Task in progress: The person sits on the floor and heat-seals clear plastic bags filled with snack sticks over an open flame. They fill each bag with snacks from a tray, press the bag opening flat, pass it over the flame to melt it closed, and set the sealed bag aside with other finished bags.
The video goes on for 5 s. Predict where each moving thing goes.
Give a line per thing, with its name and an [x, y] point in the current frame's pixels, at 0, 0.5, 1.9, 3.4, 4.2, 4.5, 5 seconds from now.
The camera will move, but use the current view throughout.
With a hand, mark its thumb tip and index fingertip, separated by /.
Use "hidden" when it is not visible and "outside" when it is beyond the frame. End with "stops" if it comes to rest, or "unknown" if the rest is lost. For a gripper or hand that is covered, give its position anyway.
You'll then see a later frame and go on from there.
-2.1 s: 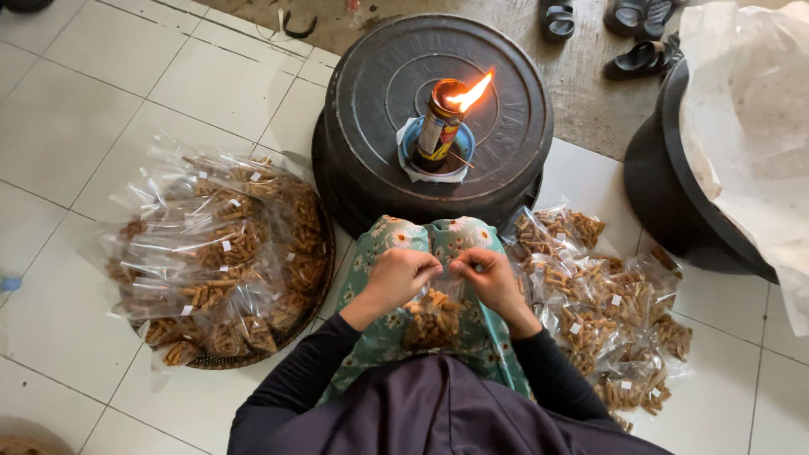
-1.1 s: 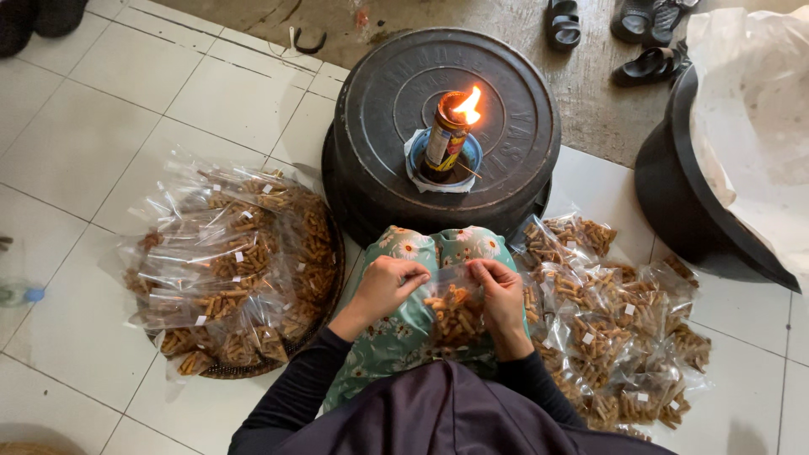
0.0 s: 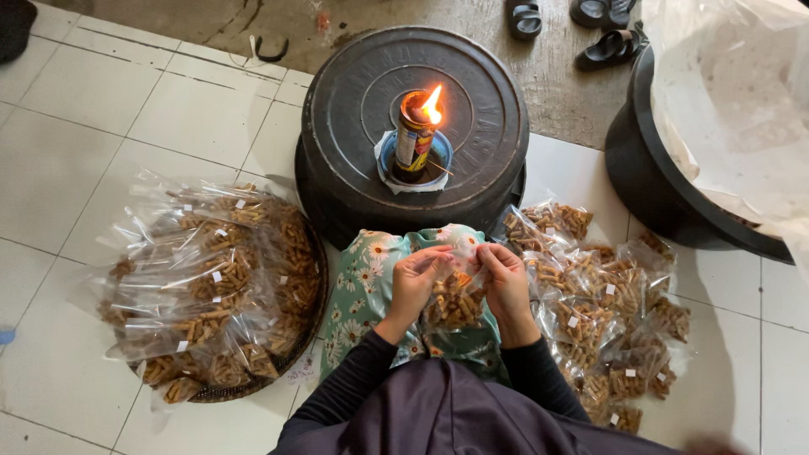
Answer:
clear bag of snack sticks: [454, 293] [450, 295] [443, 274] [442, 187] [446, 184] [447, 181] [452, 175]
left hand: [445, 258]/[451, 254] [442, 262]/[448, 256] [418, 231]/[434, 229] [406, 153]/[416, 149] [411, 153]/[417, 147] [413, 149]/[416, 146] [418, 146]/[421, 147]
right hand: [486, 249]/[478, 250] [476, 254]/[468, 250] [468, 226]/[458, 223] [447, 133]/[443, 134] [454, 125]/[449, 127] [456, 122]/[451, 123] [462, 116]/[459, 116]

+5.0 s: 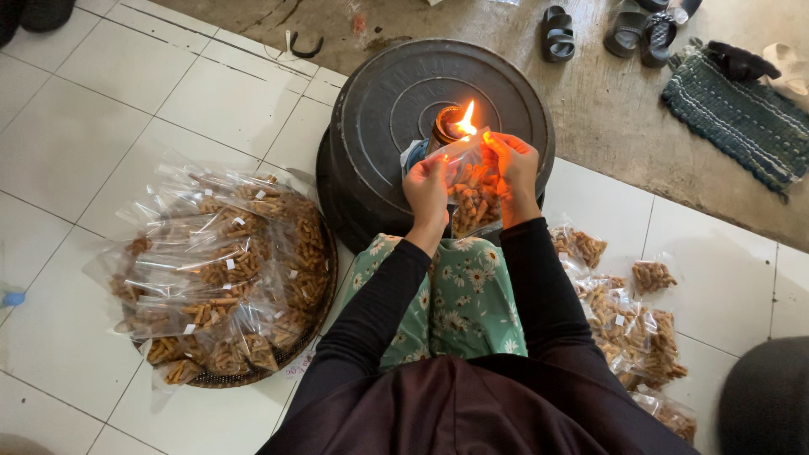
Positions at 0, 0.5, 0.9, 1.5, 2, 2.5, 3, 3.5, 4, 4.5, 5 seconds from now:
clear bag of snack sticks: [473, 190] [481, 184] [484, 182] [491, 181] [497, 180] [498, 180] [489, 179] [471, 183] [461, 188] [465, 185] [477, 181]
left hand: [442, 158]/[445, 159] [448, 154]/[454, 155] [451, 152]/[459, 153] [465, 149]/[468, 155] [474, 147]/[477, 149] [472, 150]/[474, 148] [459, 151]/[462, 151] [433, 158]/[436, 158] [418, 167]/[422, 168] [426, 158]/[428, 159] [442, 151]/[445, 151]
right hand: [490, 133]/[487, 133] [501, 128]/[497, 129] [508, 124]/[505, 126] [517, 123]/[515, 124] [525, 122]/[523, 123] [525, 122]/[523, 124] [515, 121]/[512, 124] [493, 123]/[490, 125] [477, 132]/[472, 133] [483, 126]/[480, 127] [502, 120]/[498, 123]

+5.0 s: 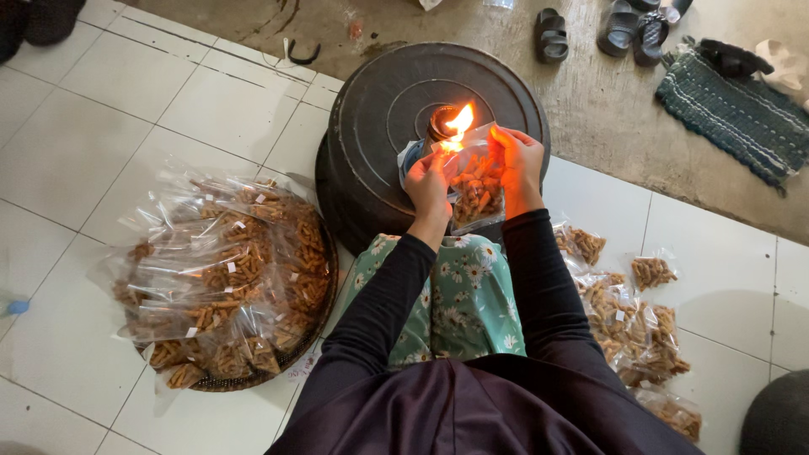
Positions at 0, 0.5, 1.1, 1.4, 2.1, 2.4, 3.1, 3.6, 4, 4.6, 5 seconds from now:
clear bag of snack sticks: [474, 181] [490, 179] [496, 179] [485, 179] [452, 190] [442, 261] [440, 340] [443, 338] [591, 336] hidden hidden
clear bag of snack sticks with white label: [205, 317] [205, 317] [205, 317] [205, 317] [205, 317] [205, 317] [205, 317] [205, 317] [205, 317] [192, 303] [348, 275]
left hand: [439, 152]/[442, 152] [462, 148]/[465, 147] [472, 147]/[474, 144] [452, 151]/[456, 150] [411, 171]/[413, 171] [406, 244]/[406, 243] [437, 306]/[435, 295] [414, 310]/[425, 294] [203, 306]/[170, 325] [182, 294]/[175, 305] [335, 268]/[326, 260]
right hand: [497, 120]/[494, 123] [516, 119]/[514, 121] [528, 121]/[526, 123] [511, 121]/[509, 125] [471, 139]/[468, 140] [483, 217]/[475, 214] [453, 303]/[451, 297] [488, 298]/[469, 296] [657, 323]/[645, 327] [610, 294]/[589, 290] [422, 285]/[427, 246]

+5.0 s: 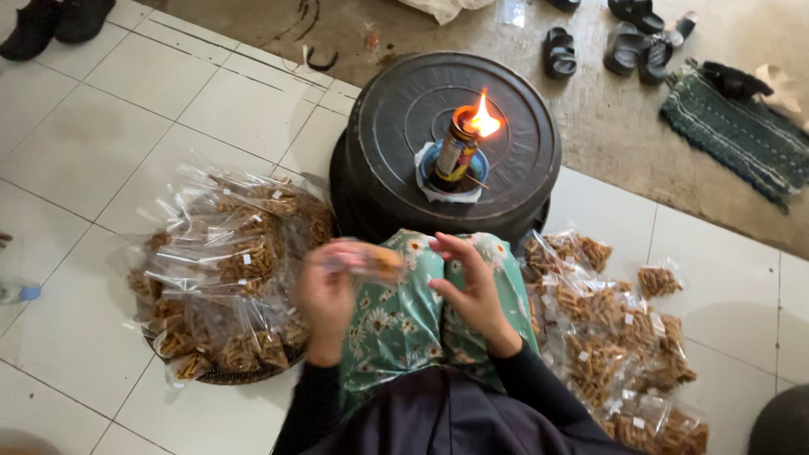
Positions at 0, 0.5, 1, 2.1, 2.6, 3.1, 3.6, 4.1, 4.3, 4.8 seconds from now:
clear bag of snack sticks with white label: [370, 262] [457, 291] [457, 296] [469, 324] [460, 339] [460, 339] [458, 343] [461, 343] [474, 335] [462, 343]
left hand: [352, 260]/[344, 251] [450, 284]/[421, 269] [435, 263]/[435, 262] [439, 316]/[449, 310] [452, 308]/[450, 301] [446, 306]/[446, 302] [435, 324]/[423, 322] [444, 324]/[437, 323] [408, 295]/[407, 300] [454, 321]/[449, 316]
right hand: [437, 279]/[444, 241] [476, 302]/[470, 277] [497, 262]/[484, 257] [501, 315]/[496, 313] [476, 308]/[479, 304] [453, 309]/[457, 307] [483, 319]/[490, 319] [456, 323]/[460, 323] [483, 309]/[484, 310] [473, 316]/[479, 316]

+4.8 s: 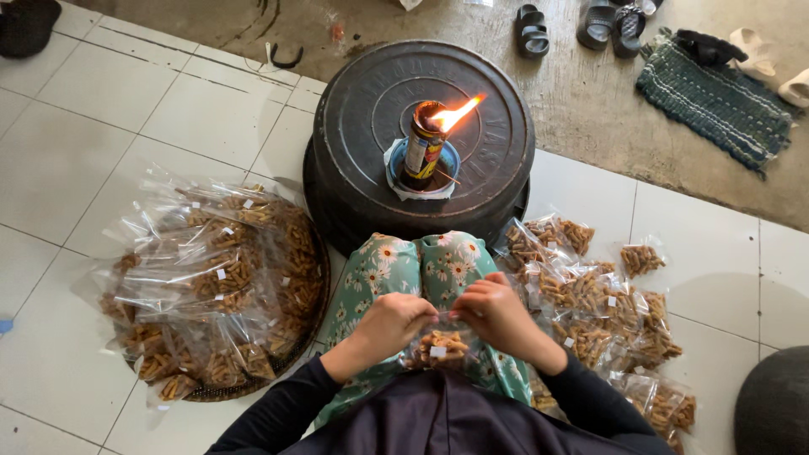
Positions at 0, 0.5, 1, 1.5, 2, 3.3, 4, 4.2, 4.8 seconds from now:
clear bag of snack sticks with white label: [441, 345] [448, 268] [448, 219] [433, 194] [433, 189] [445, 180] [454, 176] [457, 175] [463, 171]
left hand: [434, 321]/[430, 316] [443, 235]/[440, 234] [425, 190]/[428, 191] [411, 161]/[410, 164] [412, 152]/[411, 156] [415, 149]/[420, 152] [423, 156]/[421, 161] [423, 154]/[422, 162] [426, 153]/[431, 151]
right hand: [454, 314]/[460, 313] [491, 224]/[479, 235] [465, 178]/[458, 177] [450, 155]/[447, 153] [451, 150]/[449, 147] [464, 139]/[462, 141] [473, 136]/[471, 134] [475, 134]/[474, 134] [482, 128]/[482, 129]

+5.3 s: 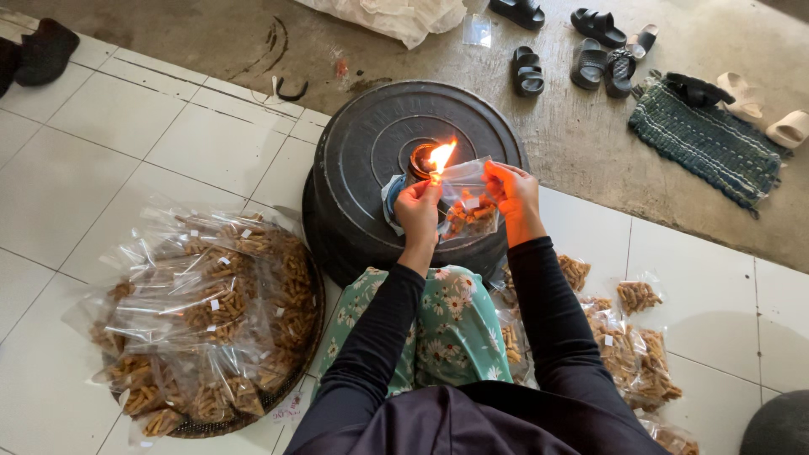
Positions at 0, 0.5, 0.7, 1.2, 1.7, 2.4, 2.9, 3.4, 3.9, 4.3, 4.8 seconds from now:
clear bag of snack sticks with white label: [468, 202] [478, 201] [478, 202] [476, 201] [469, 202] [448, 210] [438, 214] [448, 205] [459, 202] [469, 200] [480, 202]
left hand: [436, 180]/[436, 180] [447, 182]/[447, 180] [446, 180]/[446, 180] [441, 182]/[442, 182] [427, 184]/[428, 182] [403, 196]/[403, 196] [394, 203]/[394, 202] [408, 188]/[406, 189] [421, 180]/[422, 182] [432, 178]/[434, 177] [441, 189]/[441, 187]
right hand: [490, 159]/[489, 160] [501, 160]/[501, 160] [500, 161]/[499, 162] [497, 160]/[496, 160] [488, 160]/[487, 162] [464, 165]/[463, 164] [452, 168]/[450, 167] [465, 161]/[465, 161] [477, 159]/[476, 159] [487, 158]/[487, 158] [508, 168]/[507, 167]

